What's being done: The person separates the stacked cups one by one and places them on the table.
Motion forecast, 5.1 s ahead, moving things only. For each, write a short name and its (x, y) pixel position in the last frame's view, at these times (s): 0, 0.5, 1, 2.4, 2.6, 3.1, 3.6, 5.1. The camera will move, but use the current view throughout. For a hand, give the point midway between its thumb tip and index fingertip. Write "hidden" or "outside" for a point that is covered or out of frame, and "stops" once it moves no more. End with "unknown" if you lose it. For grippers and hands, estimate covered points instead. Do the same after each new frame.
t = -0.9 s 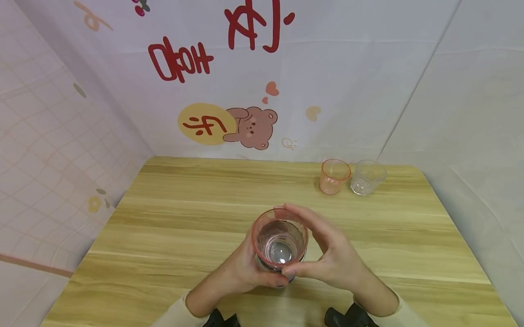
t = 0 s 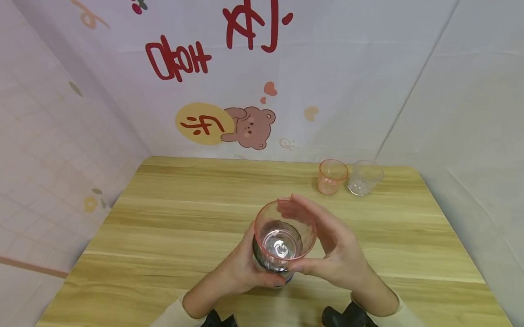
translucent pink cup: (284, 233) (291, 230) (299, 224) (313, 213) (316, 211) (320, 206) (322, 202) (308, 197)
right hand: (292, 232) (300, 227) (308, 220) (323, 208) (325, 206) (329, 198) (330, 195) (312, 191)

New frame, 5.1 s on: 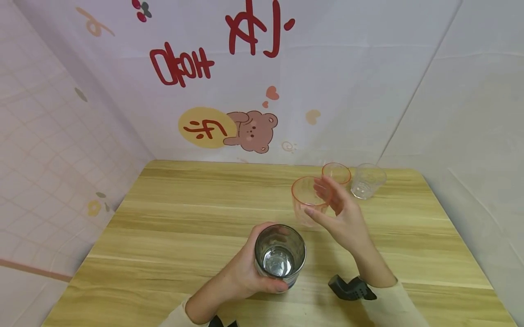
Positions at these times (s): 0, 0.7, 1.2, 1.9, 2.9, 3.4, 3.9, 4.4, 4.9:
translucent pink cup: (310, 201) (307, 201) (306, 201) (304, 199) (303, 192) (302, 189) (301, 186) stops
right hand: (315, 194) (311, 192) (309, 193) (309, 192) (308, 188) (308, 184) stops

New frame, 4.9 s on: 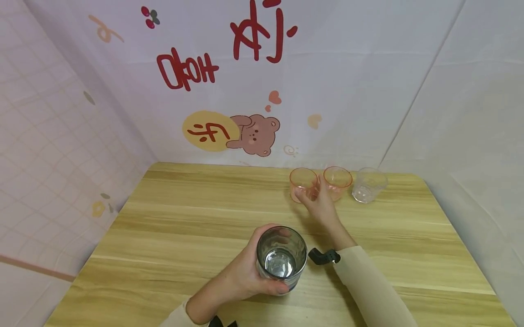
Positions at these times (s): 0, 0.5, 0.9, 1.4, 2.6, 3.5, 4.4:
right hand: (309, 183) (312, 195) (312, 203) (308, 216) (299, 236) (288, 252) (285, 254)

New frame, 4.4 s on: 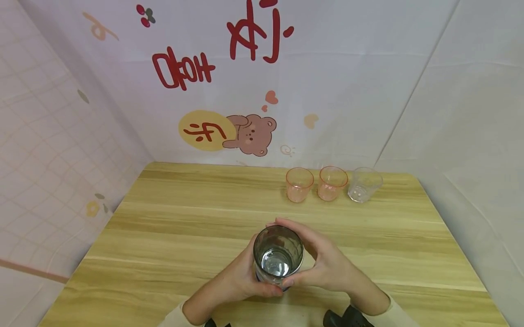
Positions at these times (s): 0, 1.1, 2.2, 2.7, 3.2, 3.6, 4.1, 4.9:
translucent dark gray cup: (278, 253) (283, 240) (288, 223) (290, 216) (291, 208) (292, 203) (286, 197) (282, 199)
right hand: (282, 254) (286, 239) (293, 218) (293, 210) (295, 200) (294, 193) (286, 191) (284, 191)

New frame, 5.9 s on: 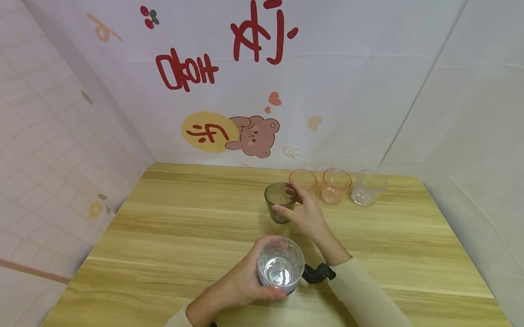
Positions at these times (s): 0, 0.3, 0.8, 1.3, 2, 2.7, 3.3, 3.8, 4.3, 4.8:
translucent dark gray cup: (280, 202) (278, 199) (273, 198) (272, 195) (270, 189) stops
right hand: (282, 193) (280, 192) (274, 192) (273, 190) (273, 184) (272, 181) (278, 184) (290, 192) (298, 204) (300, 221)

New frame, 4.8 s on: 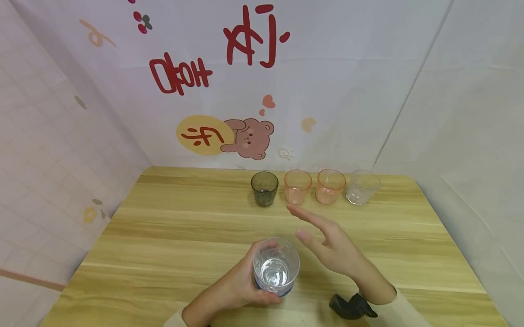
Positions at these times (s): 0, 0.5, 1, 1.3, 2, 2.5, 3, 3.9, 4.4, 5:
clear plastic cup: (276, 265) (276, 265) (276, 265) (276, 265) (275, 265) (279, 261) (289, 255) (309, 247) (318, 240) (326, 236)
right hand: (295, 221) (291, 238) (284, 258) (282, 263) (278, 266) (283, 262) (295, 254) (314, 245) (324, 239) (332, 233)

